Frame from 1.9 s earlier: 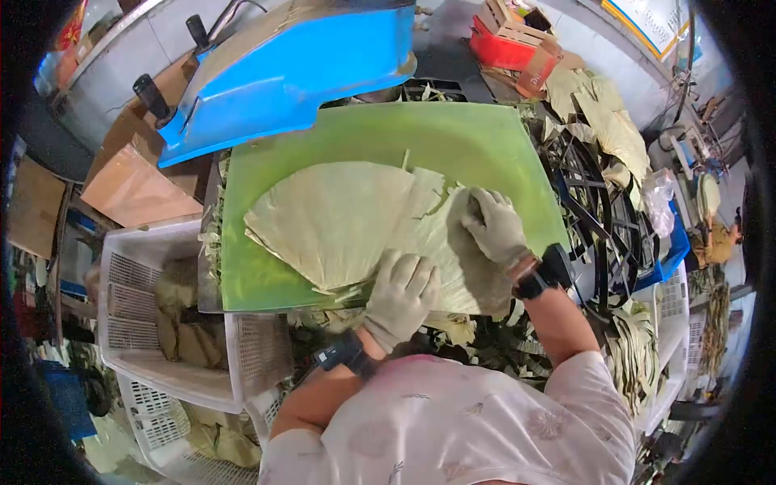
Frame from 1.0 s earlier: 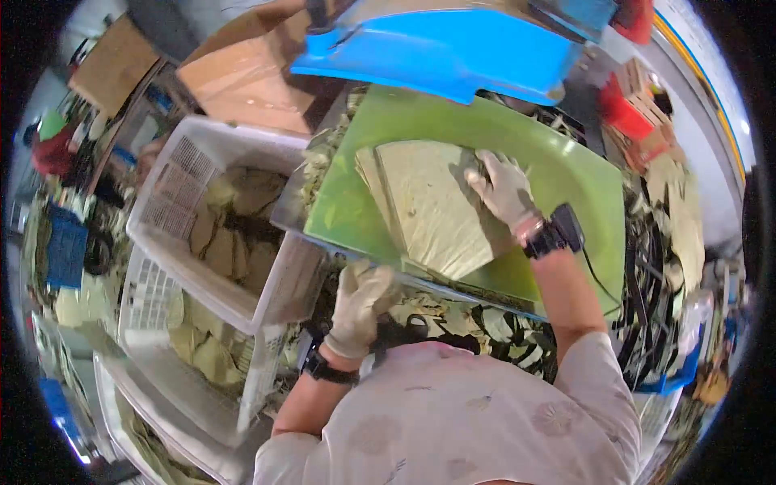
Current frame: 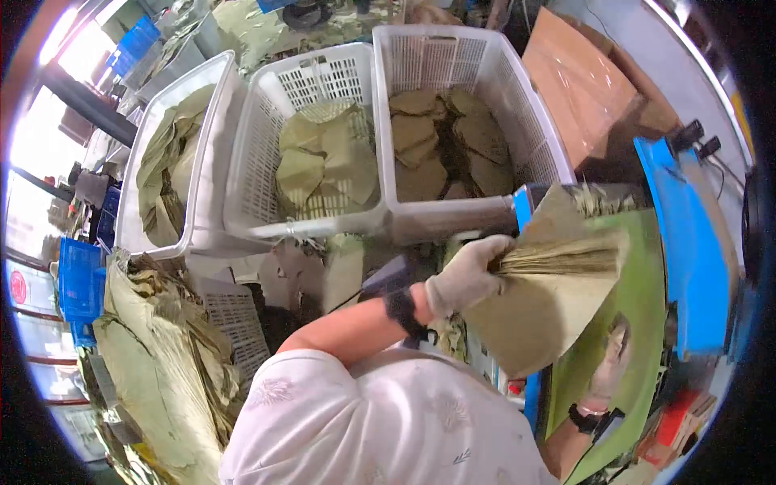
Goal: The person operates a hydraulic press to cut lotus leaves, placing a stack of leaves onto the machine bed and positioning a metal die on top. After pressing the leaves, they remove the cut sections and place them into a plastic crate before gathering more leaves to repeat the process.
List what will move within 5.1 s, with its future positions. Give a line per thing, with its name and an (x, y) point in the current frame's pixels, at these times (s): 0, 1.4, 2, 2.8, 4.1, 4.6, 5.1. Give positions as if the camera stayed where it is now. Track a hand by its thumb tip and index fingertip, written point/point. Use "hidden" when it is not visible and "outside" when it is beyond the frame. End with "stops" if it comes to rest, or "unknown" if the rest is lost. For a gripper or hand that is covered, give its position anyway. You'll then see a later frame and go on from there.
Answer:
stack of fan-shaped cut leaves: (552, 285) (334, 173) (324, 190) (324, 190) hidden hidden hidden
stack of large whole lotus leaves: (164, 364) (164, 364) (164, 364) (222, 390) (241, 130) (378, 98) (413, 24)
left hand: (506, 290)/(525, 245) (331, 151)/(329, 148) (191, 214)/(184, 216) (235, 415)/(199, 414) (181, 204)/(160, 179) (256, 158)/(297, 139) (264, 79)/(295, 60)
right hand: (621, 329)/(622, 316) (566, 208)/(585, 210) (393, 187)/(404, 175) (402, 162)/(416, 151) (191, 170)/(181, 164) (384, 77)/(371, 72) (523, 118)/(507, 86)

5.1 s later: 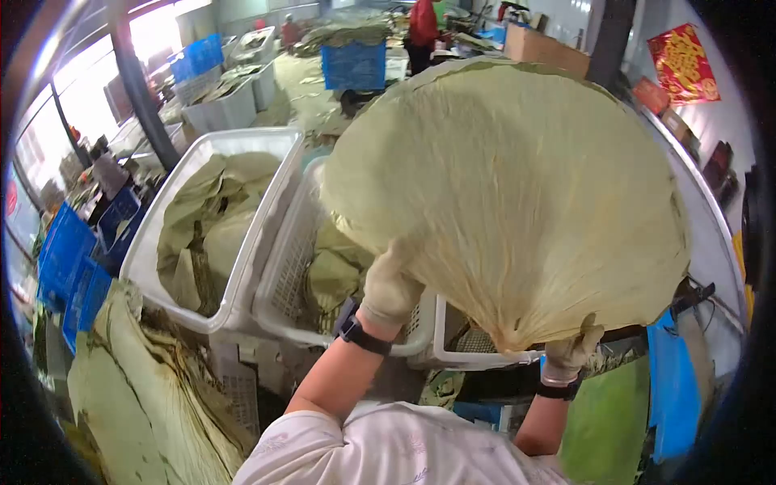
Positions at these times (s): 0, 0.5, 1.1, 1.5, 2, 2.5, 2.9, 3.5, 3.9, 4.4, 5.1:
stack of large whole lotus leaves: (509, 200) (533, 215) (571, 291) (567, 400) (565, 462) (555, 460) (561, 462) (560, 452) stops
left hand: (399, 242)/(423, 224) (424, 223)/(434, 207) (470, 265)/(490, 252) (535, 395)/(535, 388) (579, 438)/(592, 438) outside/(603, 474) outside outside outside outside outside
right hand: (587, 328)/(581, 298) (608, 340)/(610, 316) (596, 429)/(600, 413) outside outside outside unknown

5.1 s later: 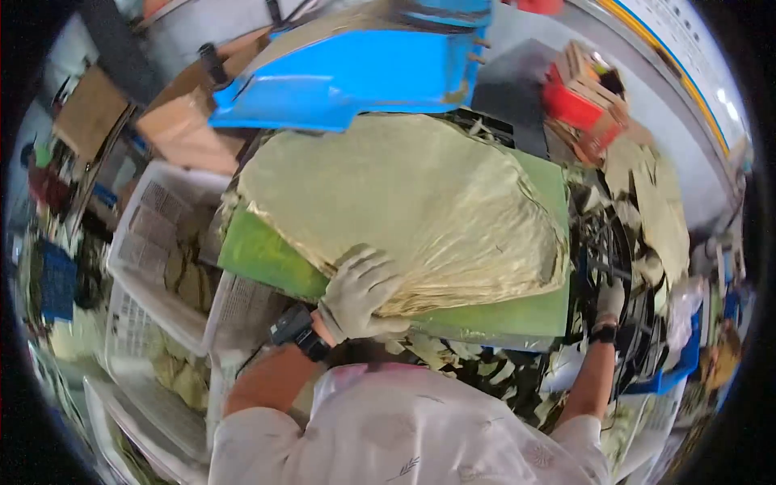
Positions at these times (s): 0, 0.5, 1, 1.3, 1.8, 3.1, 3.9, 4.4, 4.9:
black fan-shaped metal die: (606, 255) (541, 200) (335, 195) (319, 181) (373, 177) (343, 179) (359, 180) (340, 179) (340, 179)
black fan-shaped metal die: hidden hidden hidden hidden (597, 248) (481, 211) (468, 225) (456, 232) (444, 213)
blue press swing arm: (352, 67) (352, 67) (352, 67) (352, 67) (352, 67) (352, 67) (352, 67) (352, 67) (334, 87)
left hand: (407, 321)/(398, 278) (401, 323)/(395, 283) (398, 327)/(400, 282) (398, 327)/(400, 284) (401, 316)/(405, 282) (368, 246)/(384, 215) (395, 235)/(410, 210) (223, 35)/(211, 31) (207, 55)/(204, 55)
right hand: (604, 281)/(610, 276) (569, 242)/(573, 230) (371, 197)/(371, 183) (371, 189)/(371, 170) (598, 277)/(602, 273) (482, 233)/(490, 217) (480, 242)/(486, 228) (478, 246)/(486, 230) (481, 246)/(481, 233)

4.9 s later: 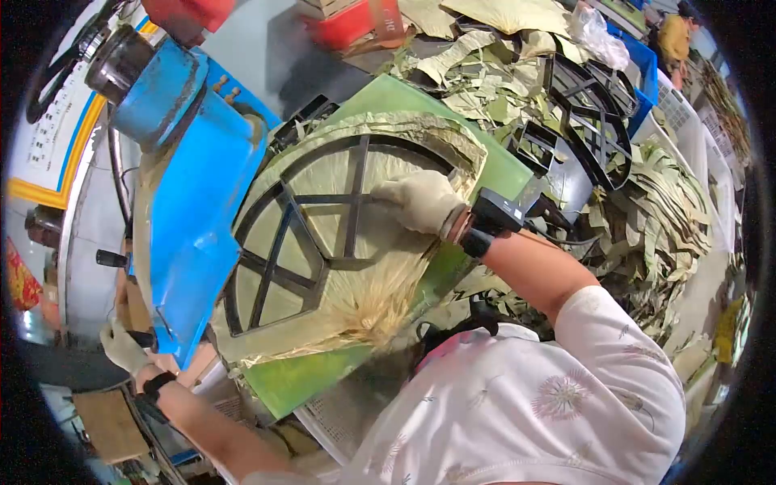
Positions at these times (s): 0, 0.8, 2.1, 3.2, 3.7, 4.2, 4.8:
black fan-shaped metal die: (360, 200) (392, 173) stops
blue press swing arm: (194, 230) (262, 242) (323, 180) (227, 252) (230, 245) (190, 219) (190, 219)
bunch of leaf trimmings: hidden hidden hidden hidden hidden (311, 348) (266, 355)
left hand: (112, 318)/(112, 319) (183, 393)/(165, 390) (308, 347)/(280, 330) (134, 334)/(132, 326) (117, 337)/(131, 330) (93, 311)/(101, 311) (270, 360)/(278, 344)
right hand: (388, 206)/(378, 198) (357, 346)/(296, 298) (452, 74)/(426, 92) (185, 397)/(194, 400) (218, 407)/(202, 372) (381, 323)/(348, 303) (361, 315)/(327, 265)

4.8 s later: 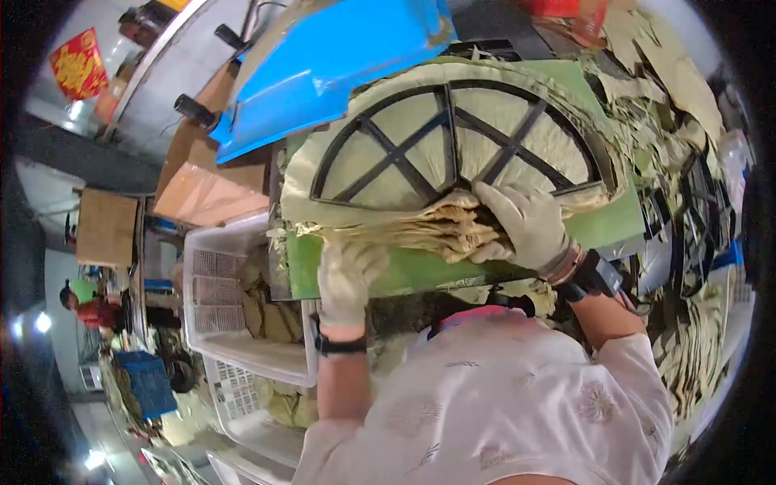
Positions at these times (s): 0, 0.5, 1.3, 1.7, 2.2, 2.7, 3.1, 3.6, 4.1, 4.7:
black fan-shaped metal die: (390, 154) (390, 154) (390, 154) (390, 154) (390, 154) (390, 154) (390, 154) (394, 192) (569, 119) (659, 144)
black fan-shaped metal die: (515, 145) (515, 145) (515, 145) (515, 145) (503, 186) (626, 115) (617, 102) (654, 136) (654, 136) hidden
bunch of leaf trimmings: (443, 228) (587, 86) (707, 191) (720, 339) stops
left hand: (337, 240)/(353, 229) (376, 183)/(368, 163) (506, 266)/(483, 239) (505, 264)/(488, 232) (542, 283)/(525, 232) (465, 249)/(426, 220) (456, 239)/(416, 214) (455, 257)/(410, 209) (442, 271)/(403, 237) (437, 247)/(408, 224)
right hand: (477, 248)/(481, 182) (562, 134)/(553, 130) unknown

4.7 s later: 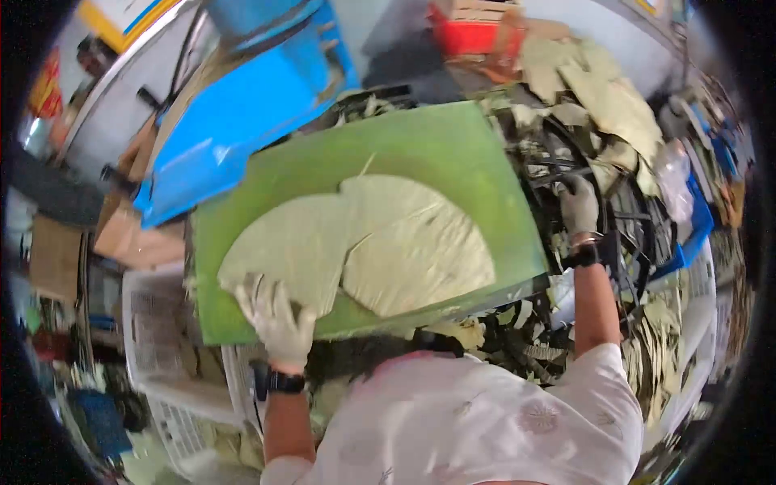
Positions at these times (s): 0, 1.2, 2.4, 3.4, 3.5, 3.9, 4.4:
black fan-shaped metal die: (570, 176) (497, 217) (497, 217) hidden hidden hidden hidden
stack of fan-shaped cut leaves: (364, 246) (241, 286) (210, 285) (205, 339) (186, 381) (214, 459) (219, 465)
left hand: (307, 304)/(281, 283) (245, 340)/(241, 321) (214, 345)/(207, 316) (223, 386)/(200, 368) (213, 419)/(194, 409) (223, 466)/(223, 467) (234, 467)/(237, 466)
right hand: (557, 185)/(564, 173) (291, 275)/(298, 230) (273, 332)/(272, 291) (261, 342)/(251, 323) (257, 347)/(249, 333) (219, 350)/(214, 330) (177, 394)/(173, 380)

